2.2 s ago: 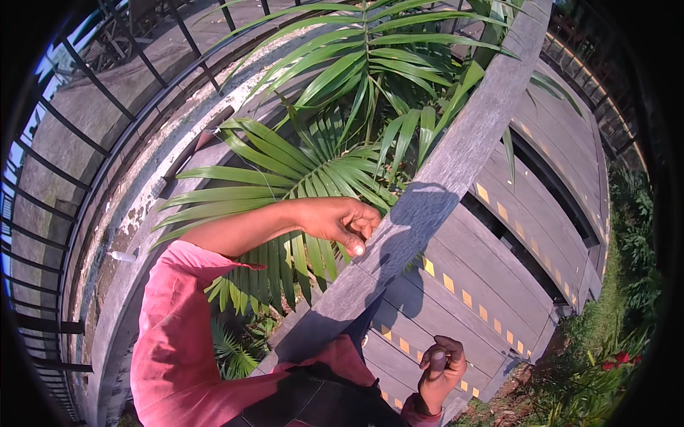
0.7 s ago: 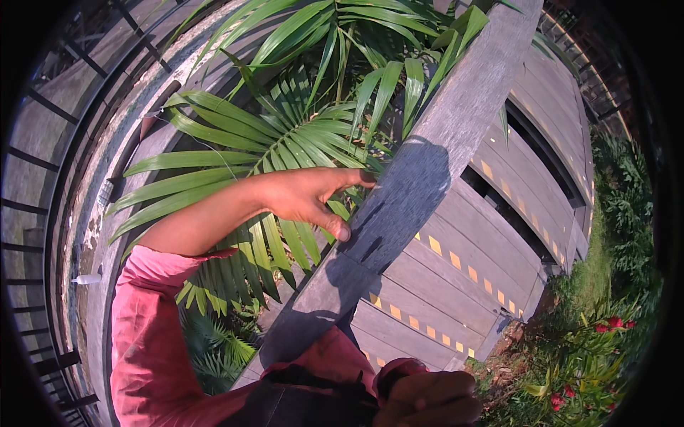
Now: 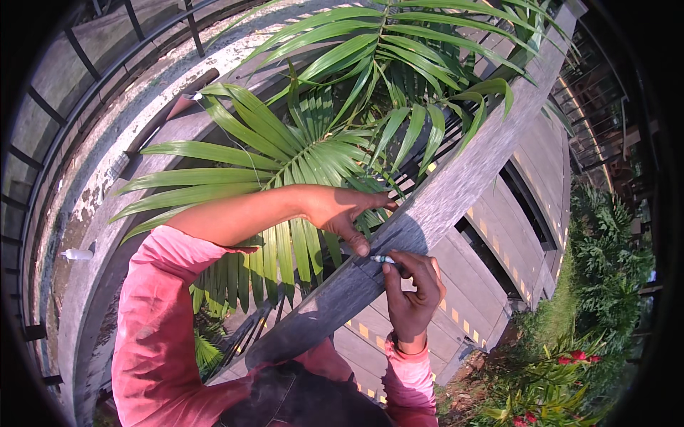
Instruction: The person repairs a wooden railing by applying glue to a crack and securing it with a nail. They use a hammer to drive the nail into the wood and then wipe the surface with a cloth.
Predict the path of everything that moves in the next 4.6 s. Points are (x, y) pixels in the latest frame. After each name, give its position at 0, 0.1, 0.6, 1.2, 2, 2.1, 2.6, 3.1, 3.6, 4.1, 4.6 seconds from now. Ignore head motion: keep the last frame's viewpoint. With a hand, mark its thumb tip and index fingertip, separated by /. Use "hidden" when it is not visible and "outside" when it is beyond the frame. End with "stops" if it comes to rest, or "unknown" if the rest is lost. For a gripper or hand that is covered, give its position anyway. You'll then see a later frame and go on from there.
short cigarette with a teal band: (383, 259) (384, 258) (387, 255) (354, 298) (373, 292) (373, 292) (380, 309) (339, 304) (393, 276) (382, 255) (363, 280)
left hand: (364, 264)/(396, 202) (363, 265)/(396, 201) (363, 264)/(390, 202) (367, 262)/(393, 205) (363, 263)/(405, 213) (362, 262)/(404, 212) (366, 260)/(401, 200) (365, 256)/(396, 203) (362, 257)/(395, 200) unknown
right hand: (388, 265)/(395, 254) (389, 264)/(394, 253) (394, 264)/(398, 256) (356, 300)/(362, 300) (388, 288)/(388, 288) (385, 288)/(386, 288) (383, 303)/(390, 306) (336, 300)/(349, 310) (389, 282)/(398, 281) (389, 265)/(390, 264) (361, 279)/(369, 289)

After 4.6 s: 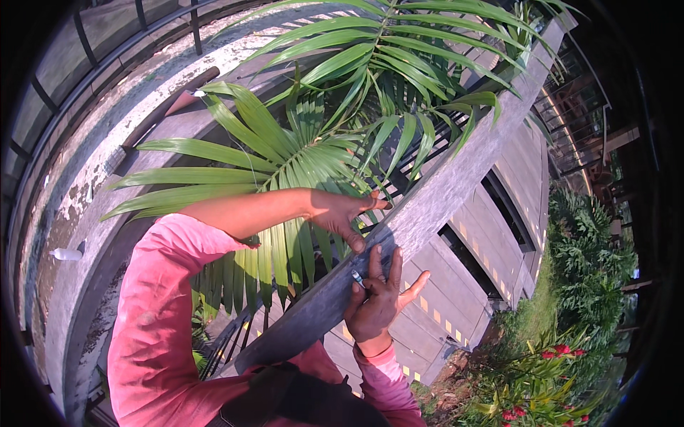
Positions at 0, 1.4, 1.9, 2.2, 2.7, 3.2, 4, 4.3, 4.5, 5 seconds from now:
small white glue bottle: (67, 254) (67, 254) (67, 254) (70, 259) (285, 254) (394, 267) (397, 264) (394, 268) (388, 270) (389, 271)
short cigarette with a teal band: (358, 278) (116, 184) (98, 211) (99, 209) stops
left hand: (358, 257)/(382, 202) (383, 253)/(398, 218) (377, 245)/(389, 198) (370, 252)/(382, 200) (363, 259)/(376, 203) (358, 258)/(376, 196) stops
right hand: (356, 277)/(363, 287) (128, 190)/(128, 180) (105, 220)/(99, 204) (86, 265)/(74, 236) (290, 258)/(285, 227) (401, 280)/(406, 270) (406, 278)/(407, 266) (403, 281)/(404, 270) stops

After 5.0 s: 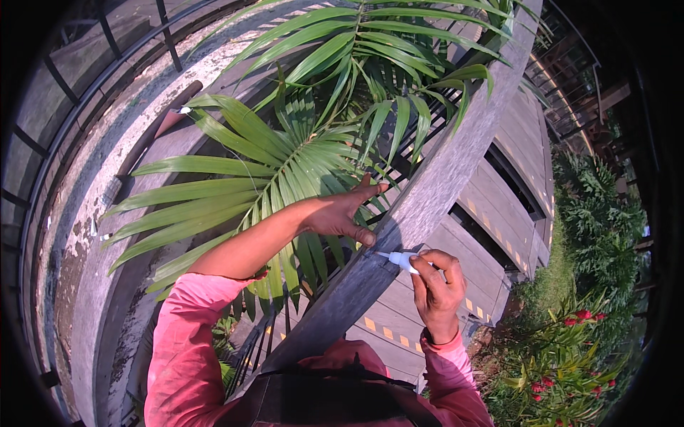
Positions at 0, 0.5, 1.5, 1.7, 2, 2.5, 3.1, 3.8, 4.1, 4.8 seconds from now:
small white glue bottle: (402, 260) (428, 280) (396, 268) (395, 266) (399, 264) (399, 262) (397, 260) (407, 258) (369, 190) (89, 278)
left hand: (370, 248)/(381, 185) (368, 246)/(376, 184) (369, 242)/(372, 175) (373, 245)/(373, 180) stops
right hand: (414, 270)/(414, 260) (426, 285)/(438, 277) (406, 276)/(410, 268) (404, 274)/(408, 265) (406, 275)/(410, 264) (407, 272)/(409, 261) (410, 269)/(407, 260) (414, 262)/(419, 254) (363, 204)/(370, 161) (108, 276)/(94, 258)

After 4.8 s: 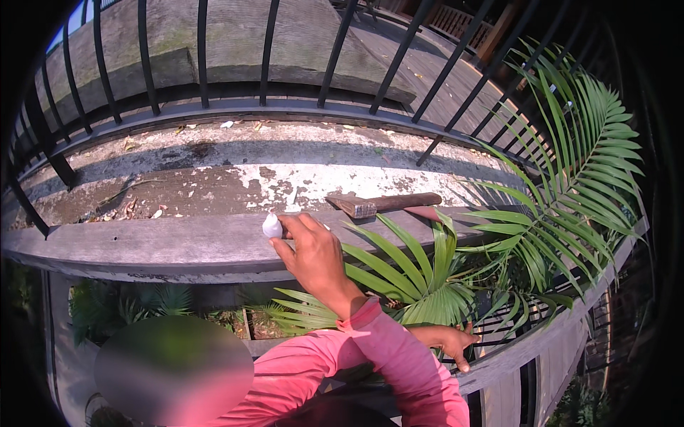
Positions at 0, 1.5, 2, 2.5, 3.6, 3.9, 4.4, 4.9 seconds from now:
short cigarette with a teal band: (326, 226) outside hidden hidden hidden hidden hidden hidden
left hand: (461, 377)/(478, 337) (441, 360)/(460, 325) (442, 361)/(460, 324) (443, 365)/(461, 327) stops
right hand: (277, 240)/(281, 217) outside unknown

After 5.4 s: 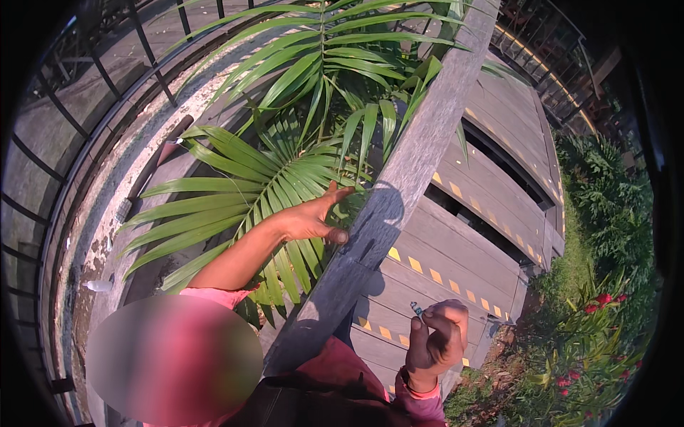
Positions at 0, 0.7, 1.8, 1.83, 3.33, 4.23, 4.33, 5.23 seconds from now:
short cigarette with a teal band: (417, 311) (397, 306) (363, 248) (363, 249) (363, 267) (351, 290) (359, 292) (376, 253)
right hand: (410, 319)/(423, 318) (396, 313)/(405, 312) (370, 255)/(372, 245) (370, 255)/(372, 245) (366, 279)/(364, 272) (357, 290)/(361, 289) (357, 292)/(362, 291) (376, 264)/(380, 263)

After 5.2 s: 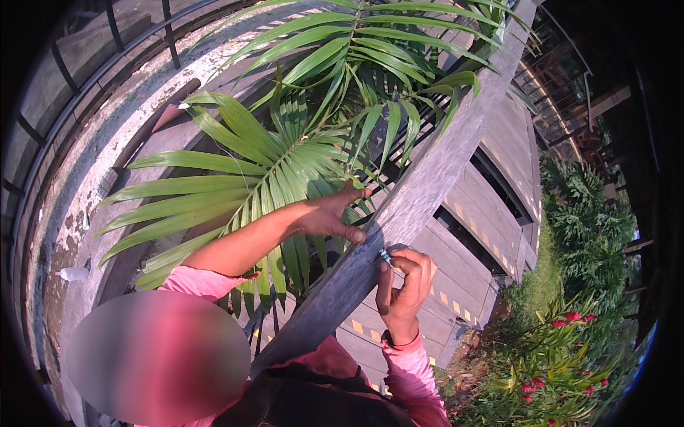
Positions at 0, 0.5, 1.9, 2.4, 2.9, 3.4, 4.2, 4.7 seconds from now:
small white glue bottle: (74, 274) (74, 274) (74, 274) (74, 274) (74, 274) (74, 274) (77, 273) (311, 270)
short cigarette with a teal band: (386, 256) (375, 244) (349, 277) (364, 286) (113, 227) (109, 234) (95, 244) (86, 252)
right hand: (384, 267)/(390, 267) (380, 256)/(380, 246) (347, 286)/(353, 287) (365, 285)/(374, 286) (122, 238)/(118, 230) (114, 243)/(110, 231) (97, 267)/(91, 248) (322, 274)/(334, 253)

